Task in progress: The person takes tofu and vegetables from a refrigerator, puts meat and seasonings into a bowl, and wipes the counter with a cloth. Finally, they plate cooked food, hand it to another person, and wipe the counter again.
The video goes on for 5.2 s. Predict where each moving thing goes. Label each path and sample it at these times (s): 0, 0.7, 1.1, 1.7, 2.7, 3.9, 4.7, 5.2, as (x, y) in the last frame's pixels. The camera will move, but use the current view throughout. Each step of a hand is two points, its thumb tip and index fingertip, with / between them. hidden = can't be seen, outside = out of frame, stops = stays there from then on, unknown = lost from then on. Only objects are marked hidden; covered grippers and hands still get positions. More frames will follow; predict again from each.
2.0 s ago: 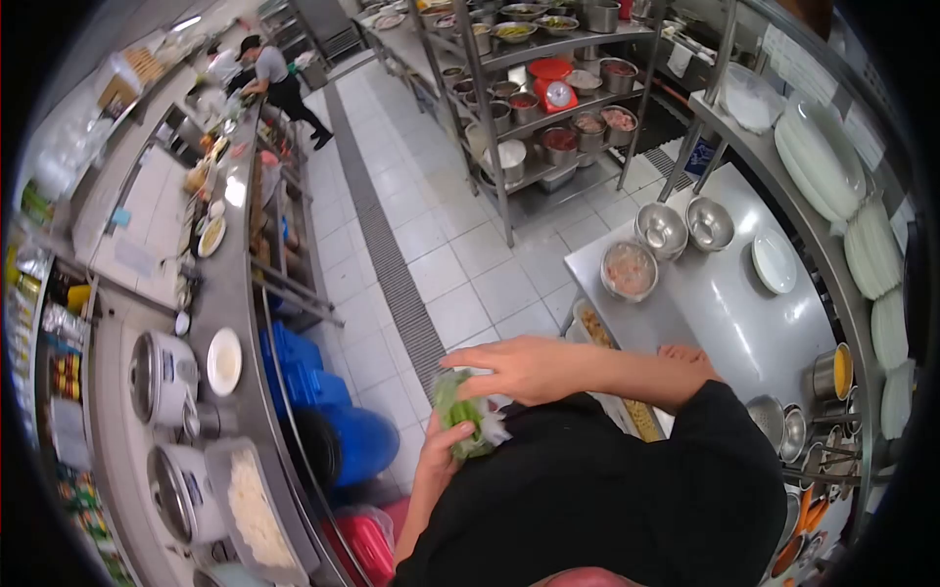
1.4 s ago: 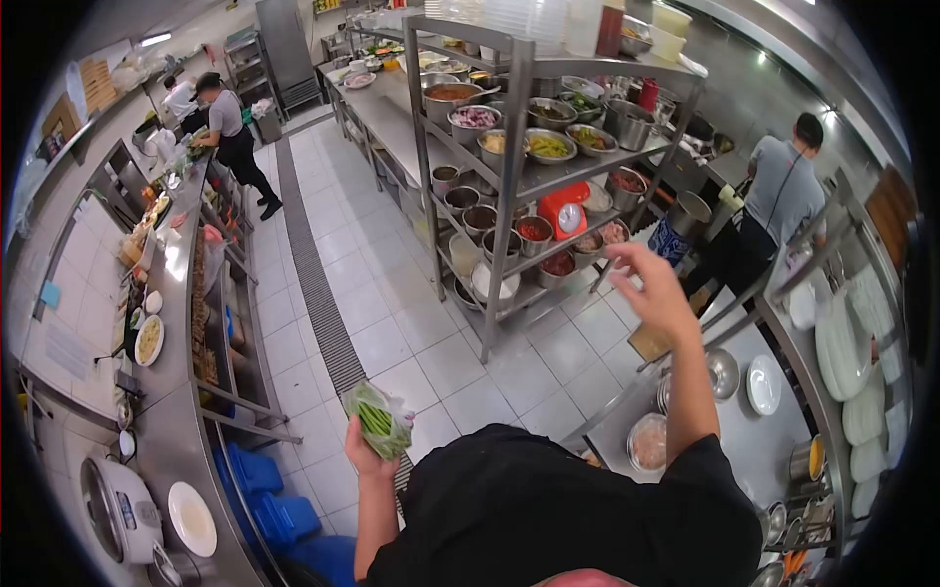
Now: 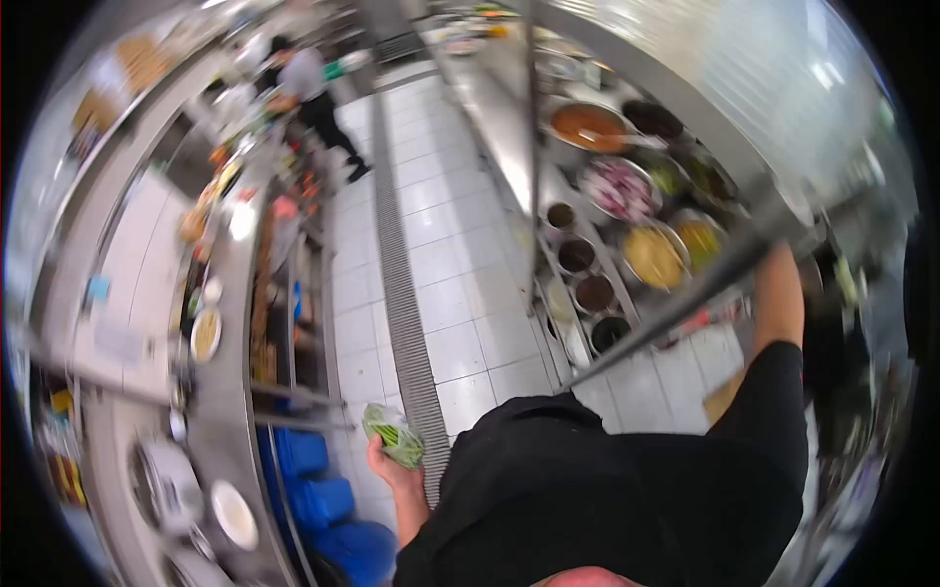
plastic bag of green beans: (394, 436) (518, 520) outside outside outside outside outside outside
left hand: (375, 434)/(384, 413) (511, 514)/(531, 509) outside outside outside outside outside outside
right hand: (722, 172)/(725, 163) outside outside outside outside outside outside outside

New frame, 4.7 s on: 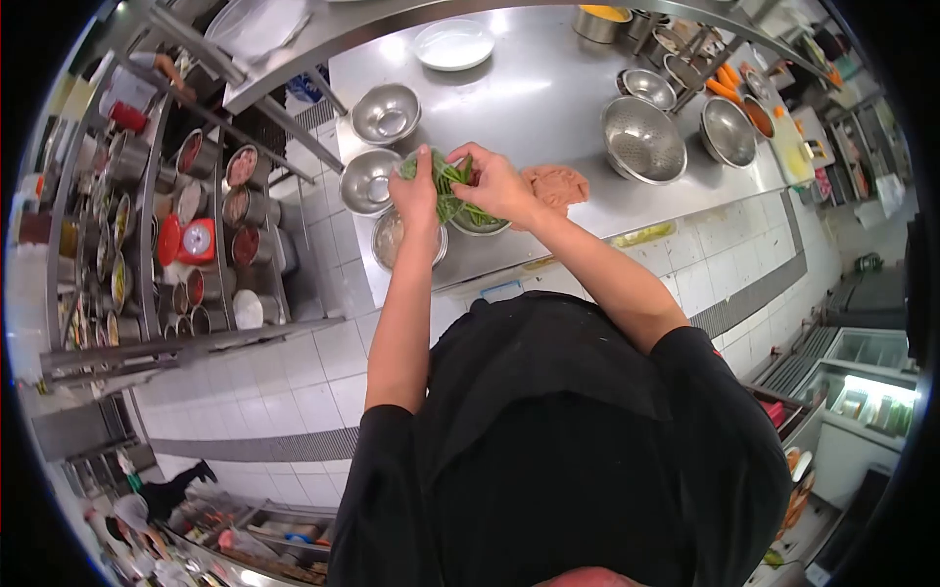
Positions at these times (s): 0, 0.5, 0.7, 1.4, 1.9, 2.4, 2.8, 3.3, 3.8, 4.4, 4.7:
plastic bag of green beans: (435, 183) (427, 198) (429, 195) (435, 187) (411, 198) (448, 191) (501, 185) (740, 50) (768, 32) (749, 16) (737, 4)
small steel bowl: (479, 214) (479, 214) (479, 214) (479, 214) (479, 214) (483, 202) (531, 202) (768, 140) (769, 94) hidden hidden
bunch of cut green beans: (468, 198) (475, 194) (474, 211) (474, 211) (468, 192) (484, 202) (528, 199) (764, 137) (769, 93) hidden hidden
left hand: (420, 142)/(416, 154) (400, 163)/(404, 167) (406, 158)/(411, 162) (418, 149)/(421, 153) (382, 166)/(381, 171) (410, 154)/(434, 151) (473, 158)/(496, 146) (743, 13)/(740, 13) (777, 40)/(778, 21) (761, 22)/(754, 5) (755, 27)/(758, 16)
right hand: (455, 184)/(453, 159) (483, 160)/(484, 141) (460, 179)/(461, 158) (448, 178)/(455, 175) (476, 147)/(481, 149) (513, 218)/(511, 207) (561, 232)/(568, 218) (772, 165)/(782, 164) (777, 106)/(779, 107) (731, 69)/(732, 71) (728, 82)/(725, 74)

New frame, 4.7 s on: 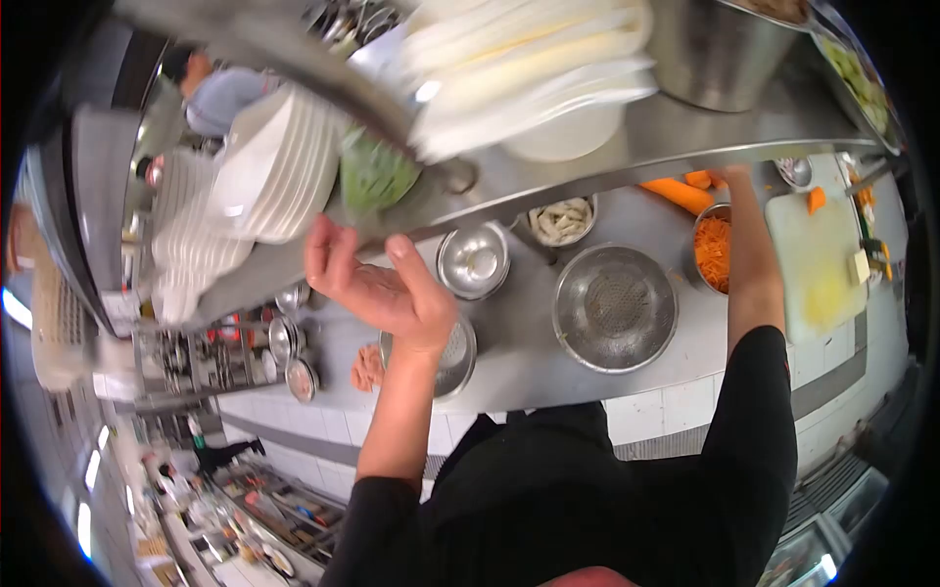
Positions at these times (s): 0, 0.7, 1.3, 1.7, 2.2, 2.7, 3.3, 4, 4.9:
small steel bowl: (284, 340) (284, 340) (263, 347) (330, 397) (277, 388) (650, 547) (781, 495) hidden hidden
left hand: (392, 239)/(353, 225) (297, 374)/(293, 369) (262, 362)/(257, 360) (318, 407)/(309, 395) (300, 405)/(293, 390) (627, 555)/(639, 563) (766, 508)/(766, 511) unknown
right hand: (714, 160)/(715, 143) (547, 330)/(548, 319) (361, 406)/(350, 391) (317, 406)/(311, 401) (387, 466)/(377, 451) outside unknown

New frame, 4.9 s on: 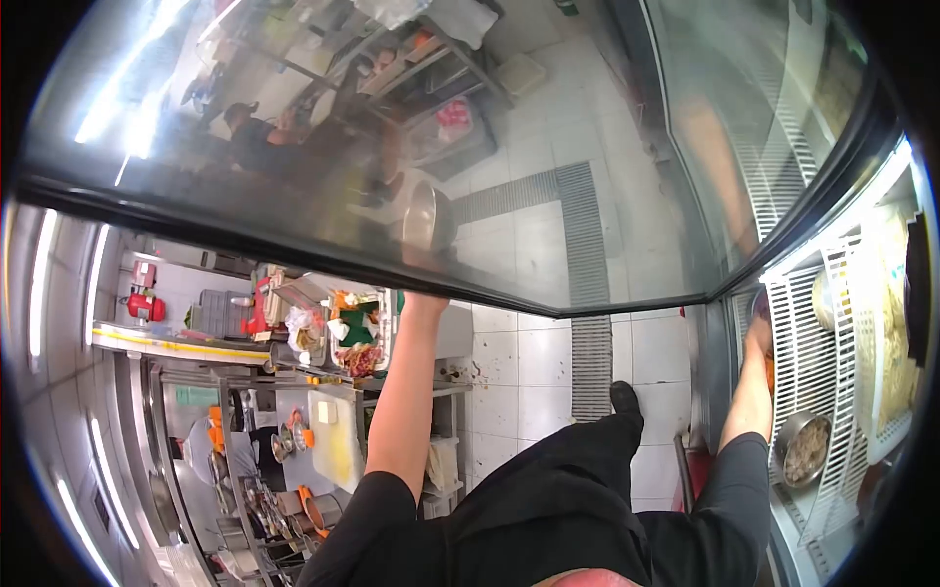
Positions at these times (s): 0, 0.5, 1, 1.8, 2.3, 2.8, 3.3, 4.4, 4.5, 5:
small steel bowl: (427, 223) (426, 292) (527, 405) (432, 549) outside outside outside outside outside outside
glass refrigerator door: (426, 147) (426, 147) (426, 147) (430, 305) (248, 464) hidden hidden hidden hidden hidden
portion of raw pink meat: hidden hidden (664, 359) (434, 549) outside outside outside outside outside outside
plastic tub of red sauce: hidden hidden hidden (287, 510) (287, 510) (288, 512) (291, 496) outside outside outside
left hand: (417, 234)/(430, 224) (429, 314)/(437, 302) (508, 421)/(505, 401) (441, 564)/(433, 556) outside outside outside outside outside outside
right hand: (759, 304)/(772, 300) (757, 305)/(761, 300) (650, 350)/(648, 352) (495, 274)/(489, 253) (367, 499)/(373, 491) (281, 509)/(283, 507) (283, 495)/(283, 486) outside/(302, 586) outside outside/(328, 584)

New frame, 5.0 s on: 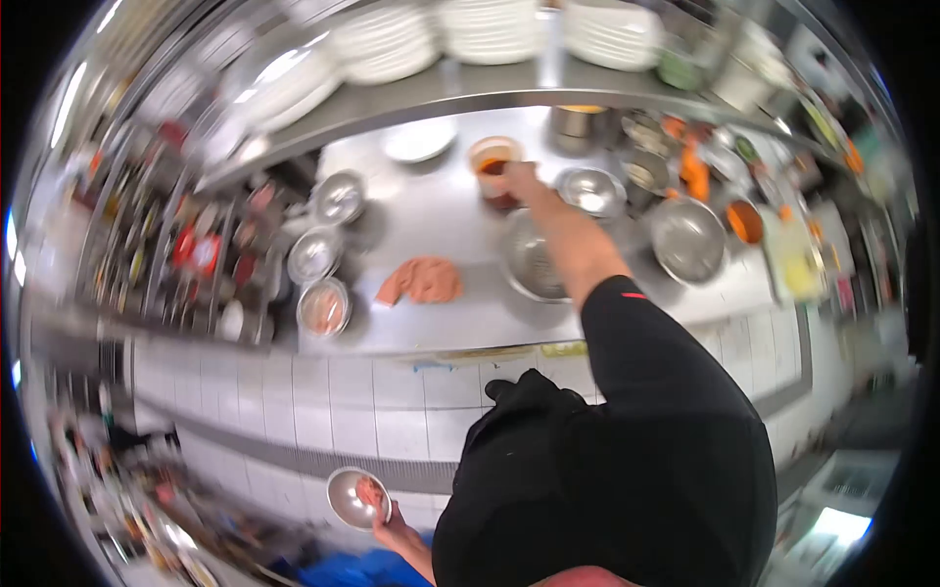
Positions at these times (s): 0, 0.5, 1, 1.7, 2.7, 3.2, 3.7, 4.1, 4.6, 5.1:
small steel bowl: (358, 497) (367, 406) (503, 387) (651, 282) (594, 398) (625, 435) (601, 422) (523, 440) (475, 462) (464, 460)
portion of raw pink meat: (369, 493) (381, 402) (513, 379) (658, 281) (597, 387) (623, 422) (602, 409) (525, 427) (479, 451) (470, 451)
plastic tub of red sauce: (496, 169) (500, 173) (500, 173) (500, 173) (500, 173) (500, 173) (500, 173) (500, 173) (496, 174) (451, 215)
round orange lid: hidden (685, 136) (685, 136) (685, 136) (685, 136) (666, 130) (693, 195) (452, 221) (460, 245) (460, 245)
handful of diced red and orange vegetables: hidden hidden hidden hidden (598, 400) (627, 434) (605, 420) (527, 438) (478, 463) (468, 462)
left hand: (377, 507)/(371, 494) (381, 424)/(387, 410) (521, 400)/(513, 384) (649, 292)/(634, 287) (612, 414)/(583, 405) (637, 449)/(618, 446) (611, 436)/(597, 431) (535, 457)/(516, 454) (483, 478)/(470, 474) (474, 478)/(459, 471)
right hand: (500, 181)/(507, 173) (798, 203)/(800, 195) (841, 132)/(846, 128) (835, 130)/(835, 125) (696, 180)/(695, 176) (669, 134)/(667, 129) (720, 203)/(719, 199) (489, 234)/(483, 232) (516, 165)/(515, 164) (471, 196)/(470, 192)

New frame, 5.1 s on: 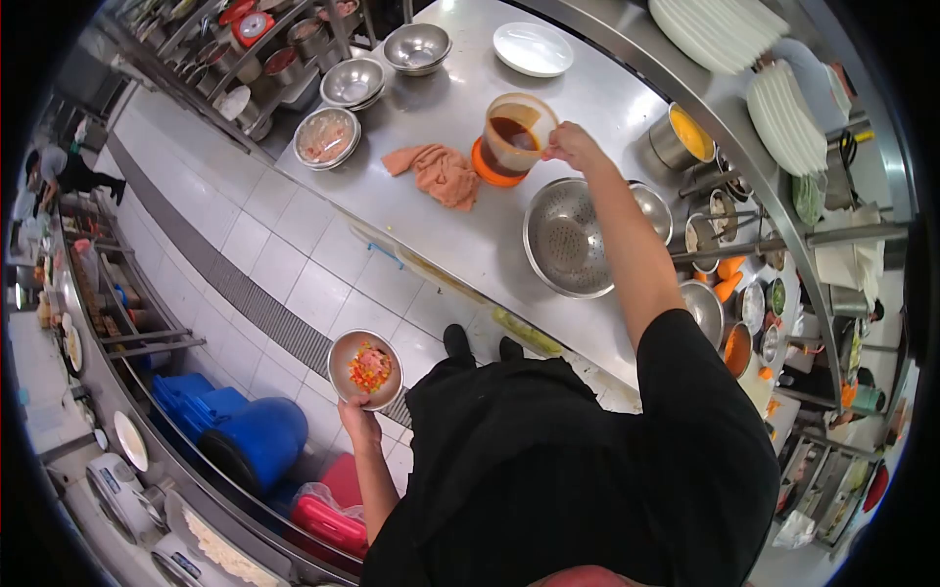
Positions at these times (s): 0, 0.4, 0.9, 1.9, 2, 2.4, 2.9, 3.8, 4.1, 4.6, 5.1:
small steel bowl: (364, 370) (367, 369) (430, 353) (469, 427) (476, 416) (493, 400) (423, 400) (284, 390) (229, 323) (186, 319) (121, 190)
portion of raw pink meat: (376, 364) (380, 364) (441, 352) (476, 419) (485, 407) (502, 391) (429, 395) (292, 387) (237, 317) (193, 313) (128, 190)
handful of diced red and orange vegetables: (367, 374) (373, 373) (435, 359) (475, 430) (483, 420) (495, 405) (422, 407) (287, 400) (234, 332) (190, 321) (123, 195)
perforated steel colander: (573, 238) (579, 238) (610, 313) (734, 254) (741, 249) (767, 235) (767, 235) hidden hidden hidden hidden
salmon-pink cloth: (436, 173) (436, 173) (436, 173) (436, 173) (436, 173) (436, 173) (436, 173) (457, 242) (408, 178) (194, 94) (194, 94)
peeled carrot: (730, 266) (730, 266) (730, 266) (730, 266) (725, 265) (714, 289) (723, 287) (723, 287) (723, 287) hidden hidden
peeled carrot: (726, 286) (726, 286) (726, 286) (726, 286) (726, 286) (718, 310) (730, 299) (730, 299) (730, 299) hidden hidden
left hand: (364, 393)/(354, 376) (379, 396)/(369, 375) (445, 384)/(429, 357) (487, 448)/(465, 427) (490, 440)/(472, 419) (488, 428)/(479, 415) (418, 429)/(406, 408) (289, 412)/(286, 395) (233, 346)/(227, 326) (176, 333)/(185, 319) (114, 201)/(124, 190)
right hand: (548, 133)/(548, 128) (614, 265)/(642, 255) (672, 334)/(668, 317) (744, 252)/(743, 256) (732, 254)/(734, 258) (717, 278)/(721, 274) (620, 344)/(614, 319) (473, 262)/(474, 247) (433, 197)/(437, 180) (259, 102)/(277, 101) (188, 114)/(186, 102)

